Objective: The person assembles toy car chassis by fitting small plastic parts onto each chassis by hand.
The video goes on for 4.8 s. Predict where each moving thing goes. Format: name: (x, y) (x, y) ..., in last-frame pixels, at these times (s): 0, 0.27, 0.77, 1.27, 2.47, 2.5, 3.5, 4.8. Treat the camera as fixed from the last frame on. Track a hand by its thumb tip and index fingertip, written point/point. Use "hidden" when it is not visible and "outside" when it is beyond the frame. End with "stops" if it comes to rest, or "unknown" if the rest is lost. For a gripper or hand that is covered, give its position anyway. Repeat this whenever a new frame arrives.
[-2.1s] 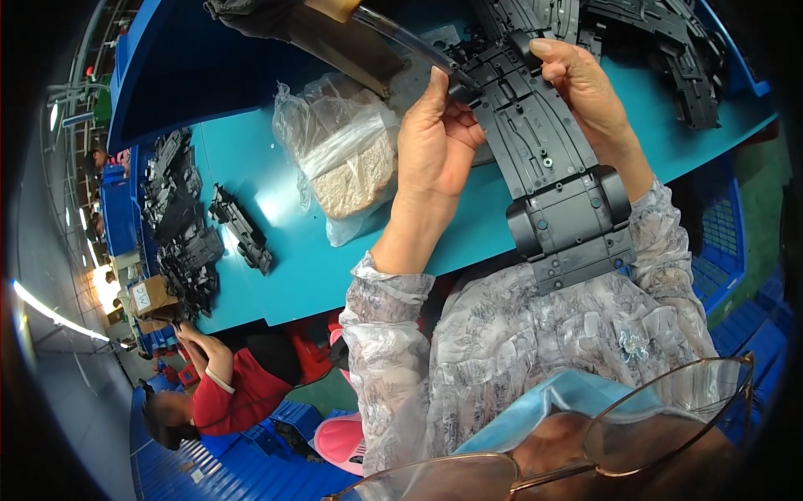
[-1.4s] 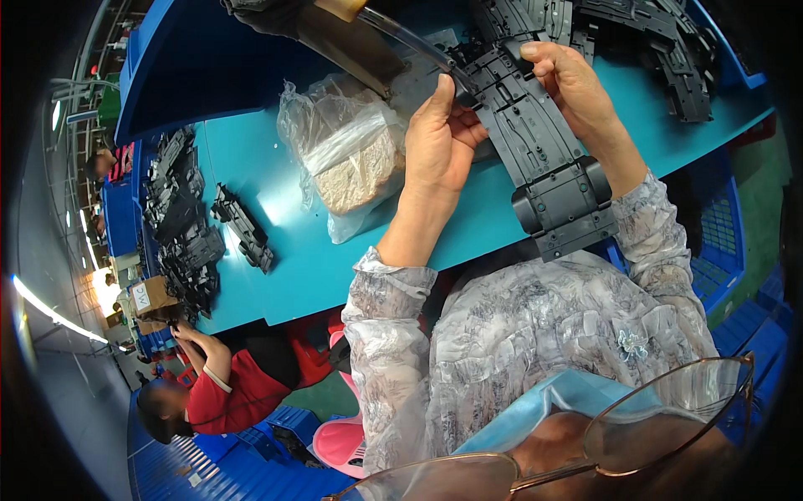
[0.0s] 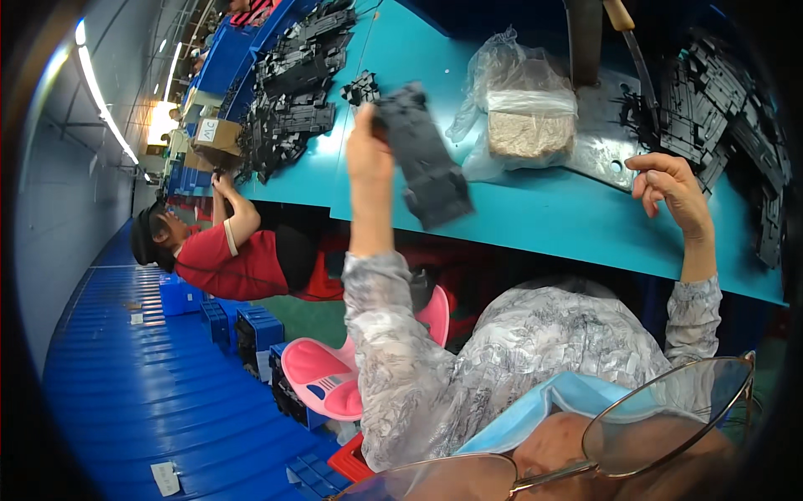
black plastic toy car chassis: (420, 153) (355, 125) (363, 125) (373, 125) stops
black plastic toy car chassis: hidden hidden (685, 118) (675, 106) (649, 162) (640, 168) (597, 192) (612, 222)
left hand: (366, 104)/(378, 104) (320, 93)/(324, 107) (399, 86)/(394, 72) (599, 202)/(608, 183) (615, 166)/(655, 199) (609, 163)/(652, 193) (570, 137)/(626, 162) (612, 174)/(622, 181)
right hand: (651, 173)/(633, 166) (634, 172)/(620, 169) (683, 147)/(697, 137) (678, 130)/(693, 114) (709, 225)/(719, 211) (700, 236)/(709, 226) (669, 216)/(666, 209) (678, 148)/(678, 137)

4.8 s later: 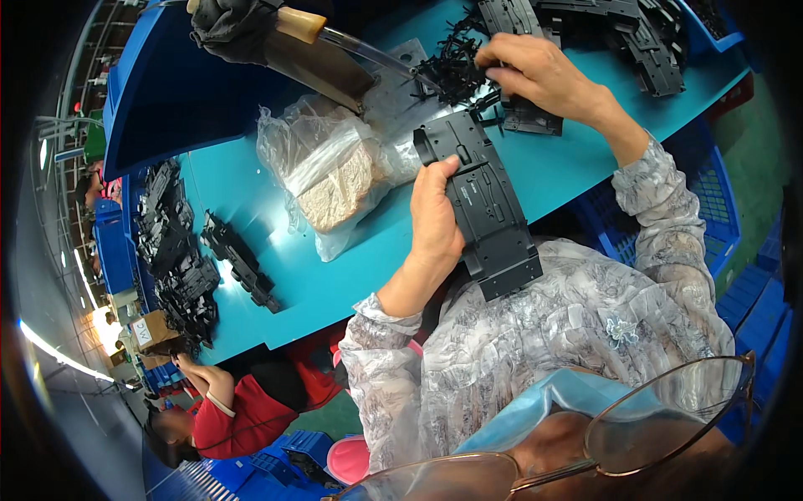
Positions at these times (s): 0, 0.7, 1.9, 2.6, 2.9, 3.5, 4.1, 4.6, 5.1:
black plastic toy car chassis: (479, 203) (492, 210) (492, 216) (493, 216) (491, 209) stops
small black plastic part: (487, 73) (471, 137) (469, 141) (462, 146) (476, 141) (473, 143) stops
left hand: (447, 160)/(464, 153) (485, 170)/(478, 144) (488, 178)/(477, 144) (465, 157)/(476, 145) (460, 156)/(470, 149) (459, 156)/(470, 150) (458, 157)/(468, 150) (454, 155)/(468, 149) (452, 154)/(469, 150)
right hand: (497, 76)/(489, 64) (504, 144)/(483, 135) (486, 158)/(473, 132) (485, 159)/(469, 135) (501, 143)/(489, 128) (496, 142)/(484, 132) (496, 141)/(486, 129) (497, 146)/(483, 130) (496, 150)/(482, 131)

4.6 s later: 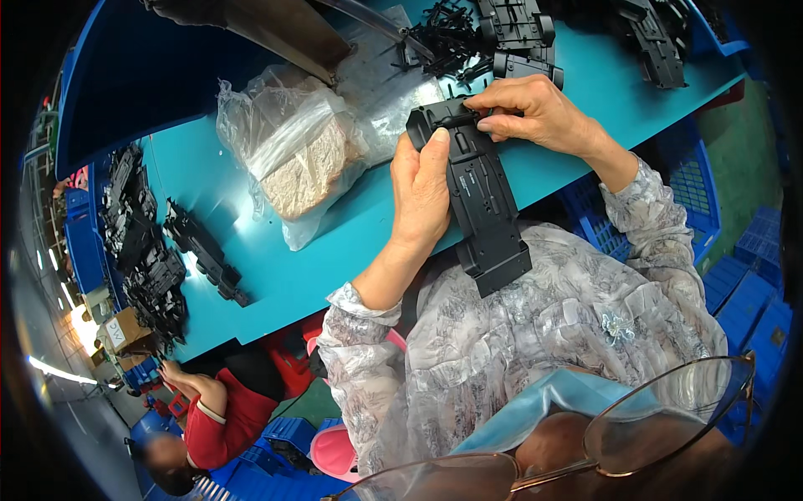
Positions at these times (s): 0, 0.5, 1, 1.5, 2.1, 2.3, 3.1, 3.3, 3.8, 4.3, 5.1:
black plastic toy car chassis: (474, 195) (474, 198) (474, 200) (476, 199) (474, 199) (475, 199) (486, 216) (489, 217) (515, 202) (519, 185) (513, 181)
left hand: (440, 131)/(455, 125) (437, 131)/(456, 126) (435, 128)/(457, 128) (436, 131)/(456, 129) (436, 132)/(454, 126) (439, 137)/(455, 127) (449, 136)/(457, 123) (457, 143)/(463, 126) (485, 163)/(468, 127) (460, 152)/(435, 115) (448, 153)/(463, 136)
right hand: (488, 124)/(472, 106) (487, 128)/(471, 106) (486, 130)/(471, 109) (485, 130)/(472, 110) (488, 136)/(474, 117) (484, 147)/(467, 124) (469, 180)/(466, 123) (475, 182)/(470, 125) (491, 161)/(472, 139) (498, 138)/(482, 119) (510, 126)/(482, 115)

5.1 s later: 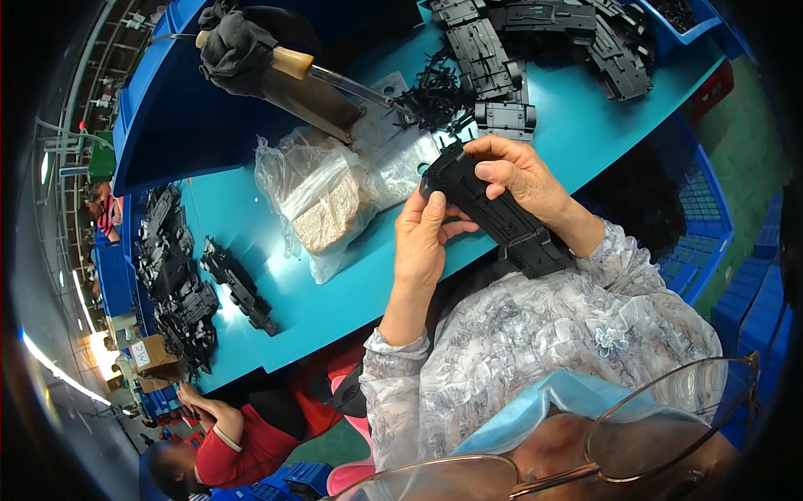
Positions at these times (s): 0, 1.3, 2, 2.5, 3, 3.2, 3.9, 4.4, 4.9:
black plastic toy car chassis: (496, 210) (482, 212) (471, 201) (468, 200) (467, 200) (467, 199) (466, 196) stops
left hand: (440, 192)/(454, 179) (419, 181)/(433, 174) (388, 160)/(409, 160) (385, 161)/(407, 158) (383, 159)/(406, 159) (385, 158)/(408, 155) (389, 160)/(406, 152) stops
right hand: (483, 163)/(465, 158) (462, 140)/(456, 153) (447, 111)/(440, 126) (446, 112)/(447, 127) stops

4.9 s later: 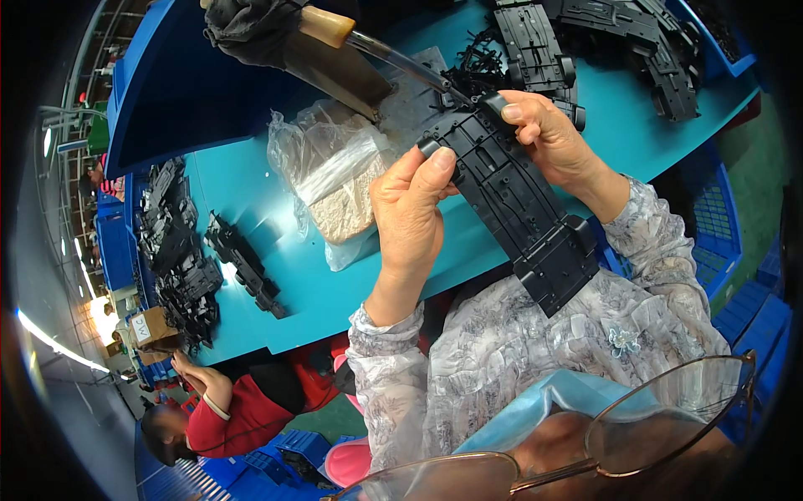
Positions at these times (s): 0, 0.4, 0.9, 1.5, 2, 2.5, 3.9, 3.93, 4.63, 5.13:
black plastic toy car chassis: (512, 199) (508, 200) (508, 201) (510, 204) (513, 207) (512, 204) (516, 190) (515, 188) (508, 196) (496, 193)
left hand: (440, 153)/(454, 152) (430, 150)/(446, 148) (427, 149)/(446, 151) (429, 153)/(444, 149) (423, 152)/(443, 142) (423, 153)/(441, 146) (429, 132)/(453, 134) (430, 131)/(454, 133) (412, 120)/(438, 119) (402, 116)/(427, 114)
right hand: (506, 105)/(498, 122) (500, 106)/(498, 121) (502, 108)/(492, 123) (503, 110)/(493, 122) (503, 111)/(499, 124) (501, 107)/(498, 122) (493, 93)/(509, 110) (494, 92)/(510, 110) (489, 86)/(500, 99) (487, 84)/(476, 91)

